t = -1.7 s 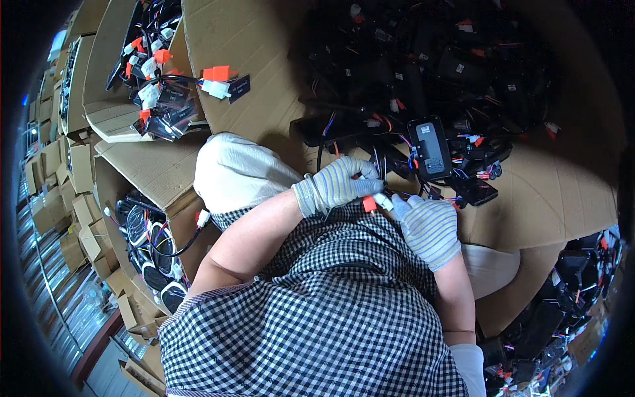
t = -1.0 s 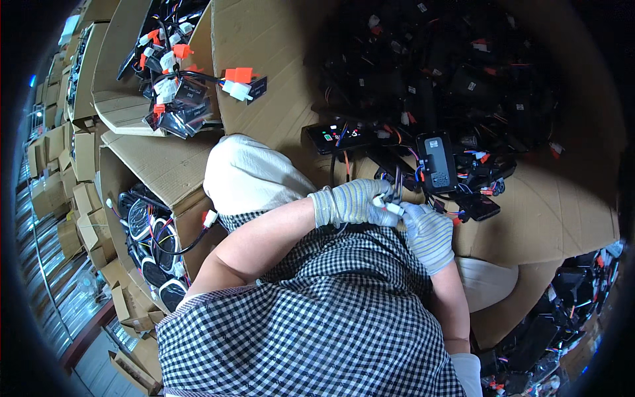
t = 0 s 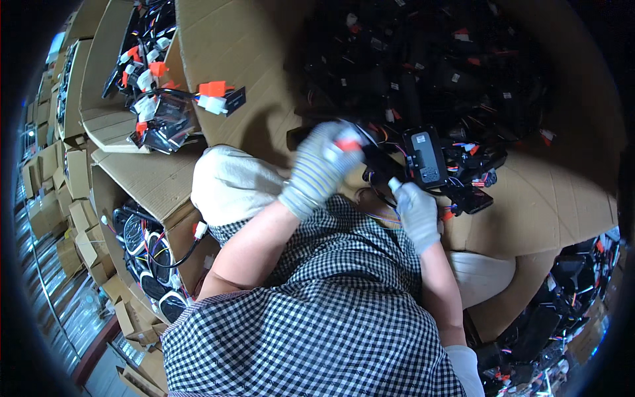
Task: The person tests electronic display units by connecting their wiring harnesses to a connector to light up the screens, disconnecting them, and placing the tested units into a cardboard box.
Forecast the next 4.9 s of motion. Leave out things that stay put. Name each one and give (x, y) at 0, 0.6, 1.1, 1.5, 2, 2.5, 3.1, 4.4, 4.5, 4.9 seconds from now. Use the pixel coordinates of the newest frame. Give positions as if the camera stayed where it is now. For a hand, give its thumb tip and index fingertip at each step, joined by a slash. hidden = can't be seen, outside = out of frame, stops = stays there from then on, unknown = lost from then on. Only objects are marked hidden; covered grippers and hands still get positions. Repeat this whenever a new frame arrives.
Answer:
white test connector with coloured wires: (395, 185) (387, 148) (473, 197) (426, 180) (384, 137) (376, 193) (367, 207) (391, 262) (389, 262) (386, 256)
bunch of black display units with harnesses: (342, 144) (317, 142) (346, 156) (348, 161) (342, 155) (347, 151) (343, 148) (217, 175) (159, 135) (149, 99)
left hand: (361, 153)/(349, 132) (300, 108)/(303, 114) (386, 177)/(390, 173) (348, 151)/(363, 144) (345, 177)/(350, 166) (355, 193)/(352, 184) (351, 200)/(353, 193) (513, 100)/(555, 119) (519, 84)/(567, 126) outside
right hand: (398, 191)/(400, 193) (390, 155)/(379, 155) (474, 213)/(459, 206) (431, 189)/(417, 189) (389, 141)/(391, 141) (385, 202)/(387, 199) (373, 210)/(372, 212) (397, 276)/(380, 268) (395, 273)/(380, 267) (389, 268)/(375, 263)

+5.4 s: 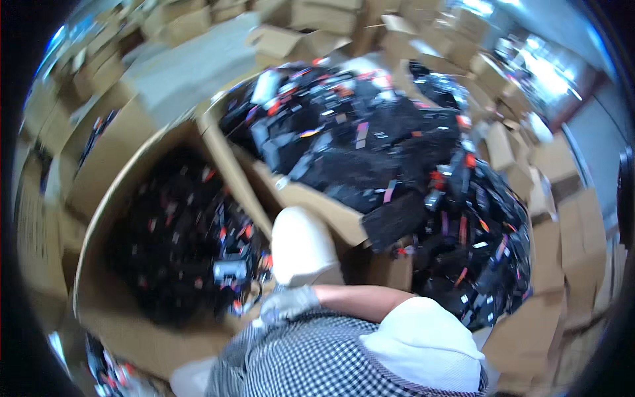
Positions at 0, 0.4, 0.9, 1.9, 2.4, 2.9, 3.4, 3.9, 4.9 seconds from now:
white test connector with coloured wires: (258, 323) (271, 322) (256, 306) (215, 256) (219, 198) (224, 164) (231, 205) (224, 194) (244, 312)
large cardboard box of display units: (174, 238) (178, 242) (153, 217) (147, 219) (152, 205) (149, 225) (161, 233) (145, 230) (133, 227)
left hand: (129, 295)/(108, 291) (228, 328)/(221, 327) (151, 261)/(150, 267) (171, 273)/(174, 276) (165, 266)/(170, 276) (168, 283)/(170, 292) (191, 310)/(191, 313) (172, 286)/(173, 289) (157, 279)/(140, 277)
right hand: (271, 325)/(267, 325) (275, 323)/(281, 325) (336, 272)/(338, 280) (226, 259)/(219, 253) (228, 147)/(225, 141) (227, 174)/(226, 173) (238, 212)/(235, 212) (232, 208)/(222, 205) (263, 329)/(254, 322)

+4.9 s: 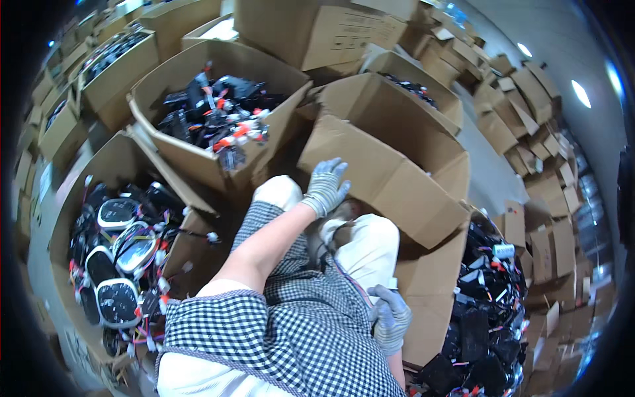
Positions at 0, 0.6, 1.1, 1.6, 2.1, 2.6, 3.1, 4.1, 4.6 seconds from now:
white test connector with coloured wires: (392, 284) (384, 277) (380, 273) (369, 272) (389, 269) (366, 263) (381, 226) (368, 234) (338, 269)
large cardboard box of display units: (389, 157) (403, 147) (403, 158) (375, 199) (374, 194) (368, 199) (362, 210) stops
black display unit with blue-purple wires: hidden hidden hidden hidden hidden hidden hidden (345, 210) (332, 240)
left hand: (348, 182)/(345, 164) (367, 181)/(370, 168) (373, 186)/(367, 175) (304, 286)/(303, 274) (313, 276)/(312, 263) (308, 282)/(306, 273) (350, 160)/(349, 147) (353, 242)/(349, 232) (326, 275)/(334, 262)
right hand: (385, 302)/(374, 291) (375, 291)/(365, 282) (374, 285)/(367, 278) (366, 288)/(357, 281) (388, 279)/(389, 266) (366, 269)/(369, 260) (384, 230)/(376, 231) (373, 235)/(364, 240) (346, 272)/(337, 279)

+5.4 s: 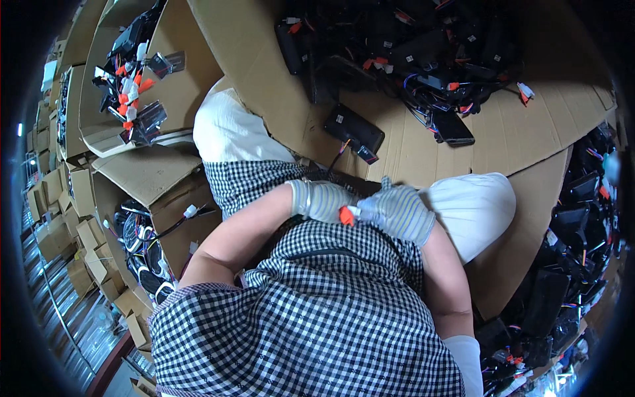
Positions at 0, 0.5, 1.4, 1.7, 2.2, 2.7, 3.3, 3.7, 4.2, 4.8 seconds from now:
white test connector with coloured wires: (358, 211) (347, 231) (341, 205) (358, 170) (455, 101) (333, 177) (359, 168) (349, 198) (342, 201) (338, 204)
black display unit with blue-purple wires: (354, 129) (366, 135) (356, 136) (356, 130) (353, 127) (351, 115) (348, 115) (354, 116) stops
black display unit with orange wires: hidden hidden hidden hidden hidden (365, 144) (368, 153) (371, 161) stops
left hand: (344, 224)/(356, 210) (356, 136)/(354, 129) (335, 218)/(341, 205) (342, 194)/(341, 189) (349, 156)/(358, 161) (324, 117)/(334, 110) (340, 167)/(338, 145) (331, 191)/(328, 180) (326, 201)/(319, 191) (322, 202)/(315, 195)
right hand: (364, 214)/(367, 209) (357, 237)/(348, 230) (348, 204)/(345, 207) (371, 170)/(369, 175) (457, 101)/(448, 101) (348, 181)/(344, 177) (363, 173)/(358, 182) (351, 202)/(352, 209) (342, 201)/(350, 204) (339, 206)/(348, 207)

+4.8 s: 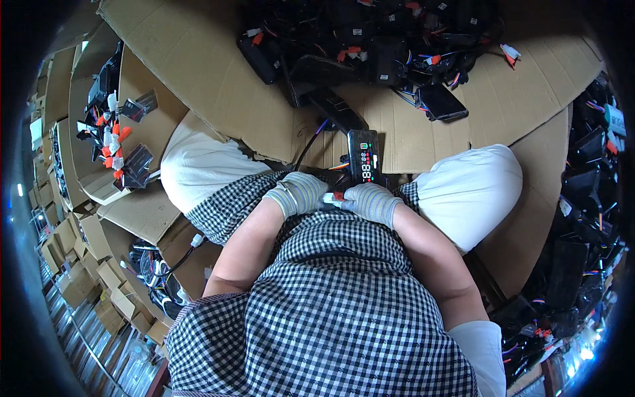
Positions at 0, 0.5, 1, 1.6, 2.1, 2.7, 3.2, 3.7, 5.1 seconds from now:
white test connector with coloured wires: (339, 202) (337, 207) (331, 205) (385, 136) (416, 51) (323, 195) (333, 192) hidden (333, 192)
black display unit with blue-purple wires: (337, 110) (338, 109) (339, 109) (339, 108) (336, 107) (340, 126) (331, 112) (308, 122) (316, 115)
black display unit with orange wires: (364, 157) (365, 158) (366, 147) (364, 147) (365, 141) (364, 139) (367, 139) (330, 138) (335, 132)
black display unit with multicoloured wires: hidden hidden hidden hidden hidden (376, 144) (358, 157) (353, 140) (358, 149)
left hand: (323, 204)/(315, 198) (311, 198)/(309, 193) (311, 195)/(309, 188) (329, 176)/(323, 173) (343, 178)/(337, 174) (342, 131)/(340, 134) (363, 148)/(356, 139) (295, 145)/(301, 138) (329, 204)/(308, 205)
right hand: (341, 205)/(350, 204) (337, 211)/(341, 210) (331, 207)/(339, 207) (383, 143)/(387, 148) (414, 49)/(406, 57) (331, 193)/(339, 189) (341, 190)/(351, 187) (359, 156)/(358, 151) (344, 200)/(338, 197)

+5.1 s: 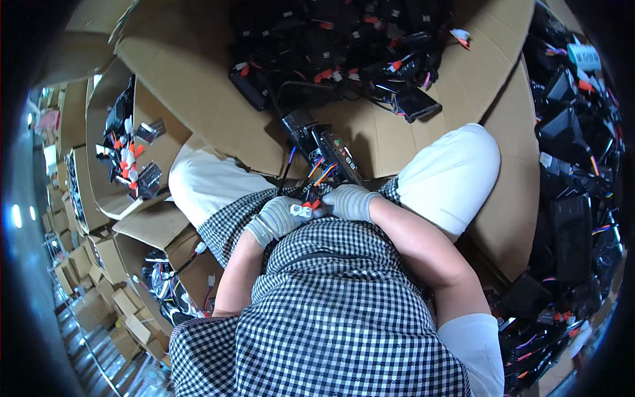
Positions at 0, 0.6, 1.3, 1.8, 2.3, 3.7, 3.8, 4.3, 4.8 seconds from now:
white test connector with coloured wires: (325, 203) (323, 200) (359, 114) (359, 114) (356, 114) (315, 185) (314, 191) (300, 194) (304, 186)
black display unit with blue-purple wires: (301, 132) (303, 130) (291, 120) (284, 127) (282, 135) (299, 130) (294, 126) stops
black display unit with orange wires: (319, 146) (323, 143) (315, 130) (306, 134) (301, 142) (322, 129) (317, 128) (309, 130) (313, 126)
black display unit with multicoloured wires: (342, 159) (345, 153) (339, 138) (327, 138) (318, 138) (338, 128) (334, 131) (323, 136) (326, 129)
black display unit with blue wires: hidden hidden hidden hidden hidden (362, 143) (356, 149) (346, 154) (348, 149)
left hand: (319, 212)/(302, 217) (315, 216)/(307, 212) (290, 168)/(300, 165) (296, 164)/(308, 163) (299, 158)/(311, 158) (300, 184)/(306, 175) (298, 193)/(303, 189) (299, 209)/(280, 205) (282, 189)/(285, 186)
right hand: (336, 209)/(331, 208) (335, 207)/(329, 205) (360, 122)/(360, 119) (357, 117)/(362, 117) (363, 116)/(364, 117) (319, 187)/(319, 195) (313, 198)/(313, 204) (296, 208)/(290, 201) (309, 188)/(305, 187)

